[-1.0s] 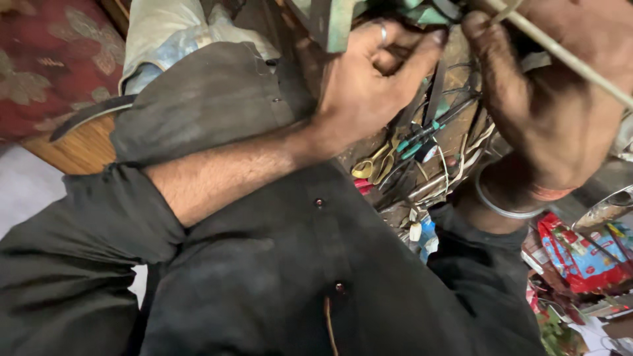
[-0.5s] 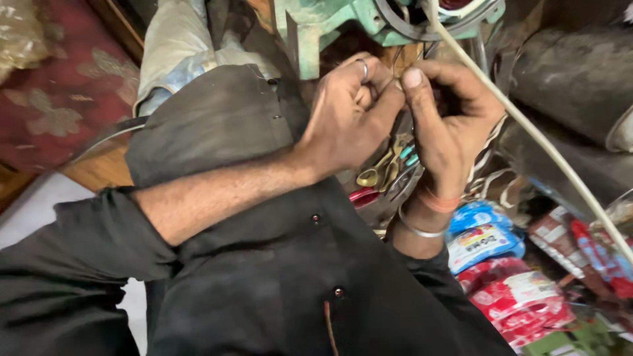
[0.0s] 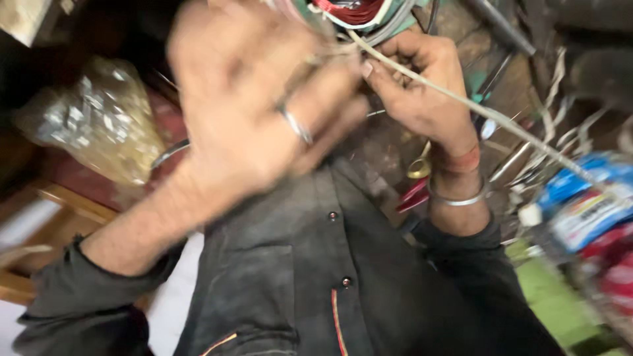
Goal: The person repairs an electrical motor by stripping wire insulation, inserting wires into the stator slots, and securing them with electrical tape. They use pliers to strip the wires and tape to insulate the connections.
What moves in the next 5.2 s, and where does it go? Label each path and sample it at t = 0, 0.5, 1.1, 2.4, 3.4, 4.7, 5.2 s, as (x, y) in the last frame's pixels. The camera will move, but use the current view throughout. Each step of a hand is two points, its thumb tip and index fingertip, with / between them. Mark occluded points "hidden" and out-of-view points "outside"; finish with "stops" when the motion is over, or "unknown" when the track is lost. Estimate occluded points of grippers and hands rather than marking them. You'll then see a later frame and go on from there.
green motor housing with copper windings: (336, 12) outside (310, 0) outside outside (334, 3) (334, 3)
long white sleeved lead wire: (485, 112) (485, 112) (485, 112) (485, 112) (337, 126) outside (398, 69)
short white sleeved lead wire: (368, 57) (359, 76) (371, 80) (331, 73) (359, 71) (359, 71) hidden
left hand: (344, 116)/(337, 92) (309, 53)/(318, 31) (248, 0)/outside outside (276, 78)/(312, 44) (347, 119)/(345, 102) (367, 76)/(368, 72)
right hand: (367, 66)/(374, 68) (370, 105)/(376, 96) (384, 127)/(408, 97) (347, 113)/(342, 85) (344, 144)/(345, 111) (405, 77)/(400, 64) (388, 61)/(428, 74)

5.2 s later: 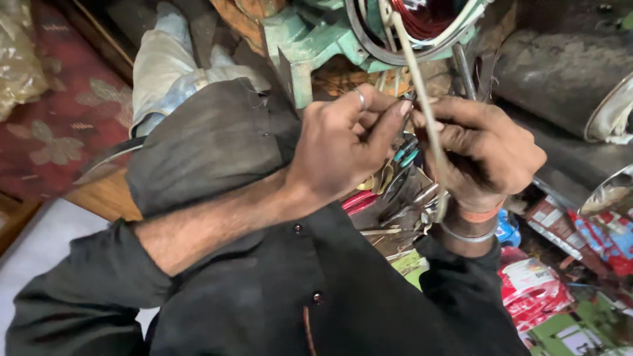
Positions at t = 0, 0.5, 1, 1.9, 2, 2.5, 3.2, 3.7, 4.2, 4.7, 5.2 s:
green motor housing with copper windings: (396, 25) (396, 25) (396, 25) (396, 25) (396, 25) (396, 25) (396, 25) (396, 25) (406, 40) outside outside
long white sleeved lead wire: (427, 114) (425, 114) (402, 120) (473, 125) (506, 95) (497, 79) (474, 65) (405, 52) (396, 91) (369, 101) (367, 103)
left hand: (408, 114)/(401, 107) (410, 86)/(387, 99) (396, 89)/(382, 92) (387, 95)/(390, 96) (387, 99)/(390, 97) (404, 103)/(393, 88) (389, 103)/(379, 107) (375, 211)/(370, 203) (404, 110)/(453, 95) (392, 21)/(446, 32) (395, 79)/(425, 70)
right hand: (427, 106)/(458, 131) (468, 67)/(475, 95) (440, 94)/(451, 107) (439, 89)/(454, 75) (446, 84)/(458, 73) (442, 74)/(445, 71) (435, 97)/(469, 71) (366, 106)/(368, 98) (386, 120)/(391, 120) (384, 163)/(387, 159) (352, 174)/(353, 174)

